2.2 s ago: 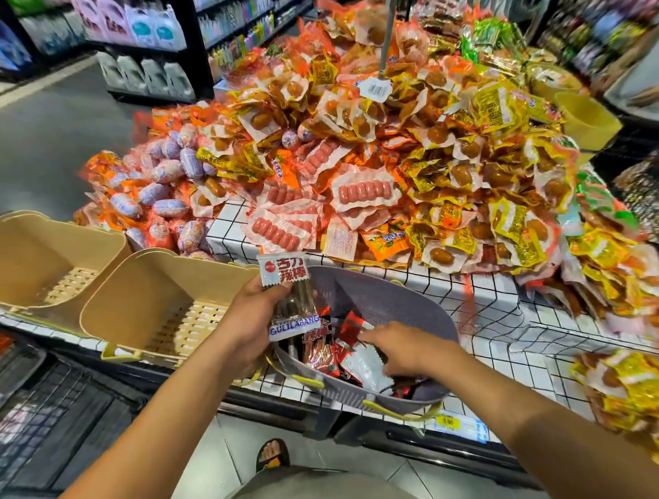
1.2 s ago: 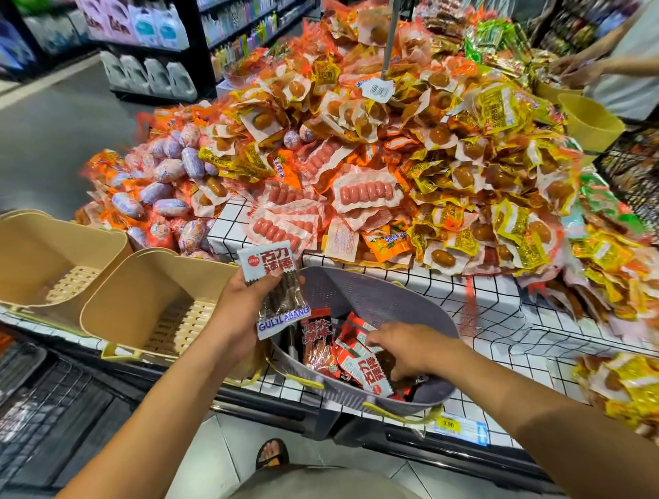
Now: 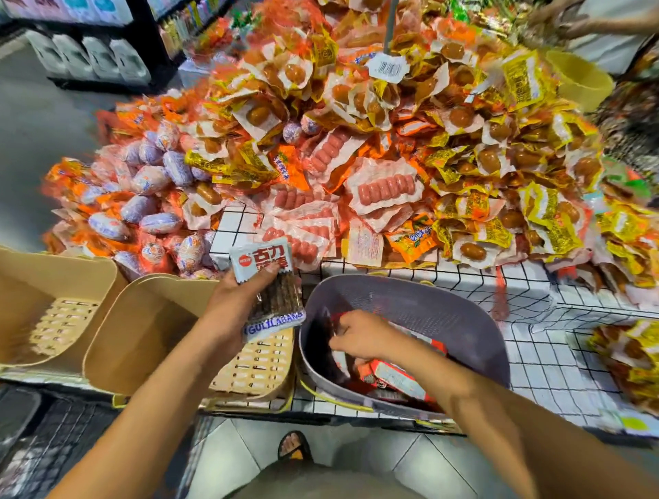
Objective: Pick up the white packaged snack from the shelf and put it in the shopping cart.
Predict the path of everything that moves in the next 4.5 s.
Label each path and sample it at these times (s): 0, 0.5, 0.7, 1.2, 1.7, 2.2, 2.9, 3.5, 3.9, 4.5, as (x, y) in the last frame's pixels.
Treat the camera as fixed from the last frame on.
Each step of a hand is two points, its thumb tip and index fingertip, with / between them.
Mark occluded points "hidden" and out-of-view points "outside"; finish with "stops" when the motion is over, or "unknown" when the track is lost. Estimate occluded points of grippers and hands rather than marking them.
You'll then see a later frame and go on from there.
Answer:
bunch of white snack packets: (268, 289) (254, 346) (248, 419) outside outside outside outside outside outside outside
white snack packet: (341, 356) (372, 311) (372, 333) outside outside outside outside outside stops
left hand: (273, 266)/(272, 259) (260, 324)/(262, 312) (251, 403)/(243, 379) outside outside outside outside outside outside outside
right hand: (332, 342)/(343, 345) (389, 345)/(370, 322) (378, 390)/(364, 365) outside outside outside outside outside outside outside

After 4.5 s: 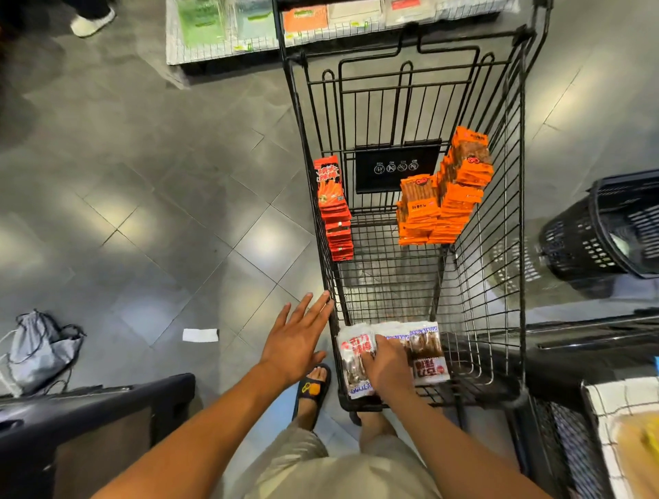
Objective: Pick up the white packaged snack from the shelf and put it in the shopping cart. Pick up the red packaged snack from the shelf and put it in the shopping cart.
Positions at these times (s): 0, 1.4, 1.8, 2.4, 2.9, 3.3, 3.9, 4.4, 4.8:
left hand: (326, 352)/(328, 298) outside outside outside unknown
right hand: (363, 352)/(374, 343) outside outside outside unknown

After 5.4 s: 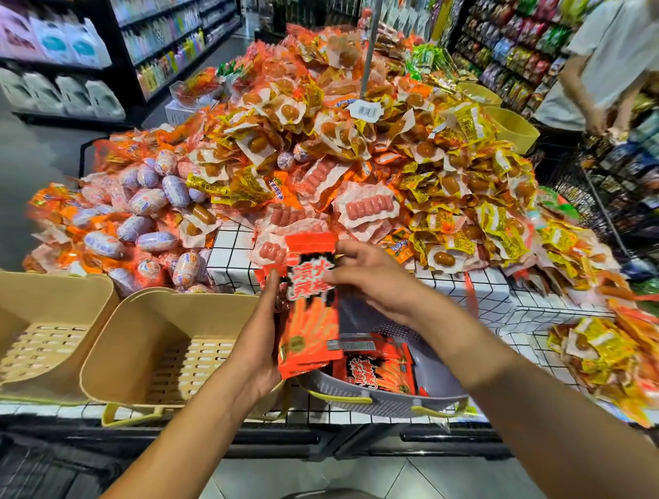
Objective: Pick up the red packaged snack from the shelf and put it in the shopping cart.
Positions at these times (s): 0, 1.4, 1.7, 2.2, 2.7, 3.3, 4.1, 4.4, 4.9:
bunch of red snack packets: (307, 309) (276, 333) (275, 391) outside outside outside outside outside outside
small bunch of red snack packets: (376, 370) (370, 369) (377, 336) outside outside outside outside outside outside
left hand: (282, 272)/(322, 288) (288, 316)/(289, 314) (282, 364)/(283, 352) outside outside outside outside outside outside
right hand: (320, 284)/(314, 266) (369, 380)/(364, 353) (360, 333)/(355, 317) outside outside outside outside outside outside

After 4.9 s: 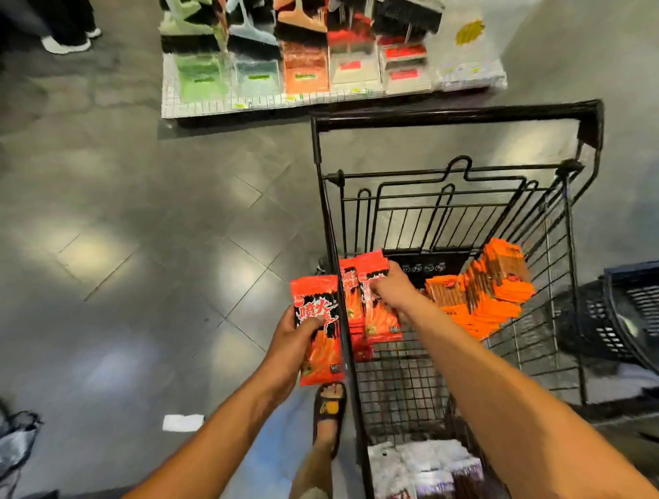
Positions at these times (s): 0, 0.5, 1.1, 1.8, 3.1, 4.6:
bunch of red snack packets: (318, 329) (318, 288) (323, 279) (354, 276) (370, 310) hidden
small bunch of red snack packets: (375, 298) (355, 290) (357, 286) hidden hidden hidden
left hand: (321, 317)/(321, 305) (323, 285)/(324, 279) (321, 272)/(324, 260) (351, 313)/(335, 251) outside/(433, 475) outside
right hand: (372, 287)/(365, 278) (353, 268)/(361, 263) (349, 251)/(345, 254) (354, 273)/(359, 264) outside outside

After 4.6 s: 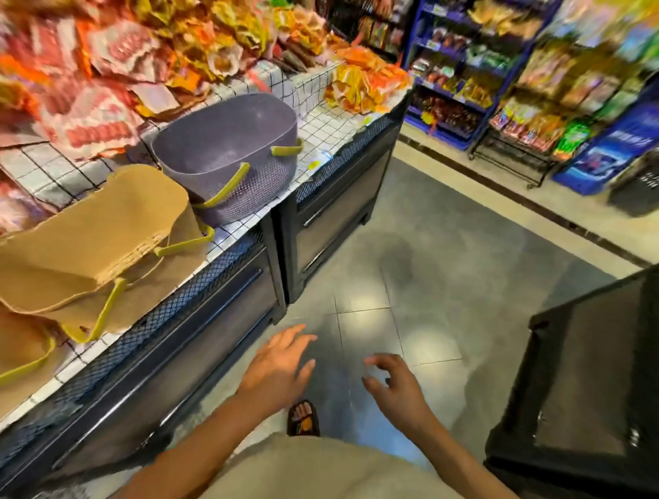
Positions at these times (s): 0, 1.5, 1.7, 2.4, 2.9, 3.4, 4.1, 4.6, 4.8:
bunch of red snack packets: hidden (230, 173) (233, 161) (164, 147) (164, 145) (156, 142) (156, 149) (156, 143) (154, 156)
left hand: (311, 359)/(313, 337) (216, 151)/(202, 155) (212, 146)/(192, 145) (163, 146)/(154, 134) (161, 142)/(151, 130) (153, 138)/(154, 129) (153, 145)/(148, 131) (135, 120)/(138, 123) (145, 141)/(144, 140)
right hand: (365, 377)/(363, 363) (241, 159)/(236, 161) (237, 143)/(241, 150) (242, 181)/(230, 173) (222, 141)/(237, 140) (178, 111)/(174, 119) (219, 140)/(219, 140) (162, 105)/(152, 119) (204, 151)/(198, 158)

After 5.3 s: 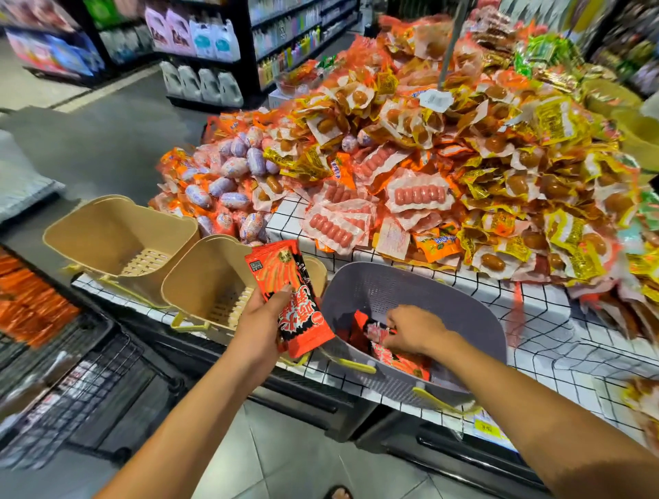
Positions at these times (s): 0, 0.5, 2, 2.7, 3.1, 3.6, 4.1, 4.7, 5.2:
bunch of red snack packets: (289, 299) (99, 404) outside outside outside outside outside outside outside
red snack packet: (389, 345) (194, 344) outside outside outside outside outside hidden hidden
left hand: (285, 290)/(290, 281) (88, 405)/(96, 388) outside outside outside outside outside outside outside
right hand: (383, 337)/(395, 323) (218, 339)/(210, 324) outside outside outside outside outside outside outside

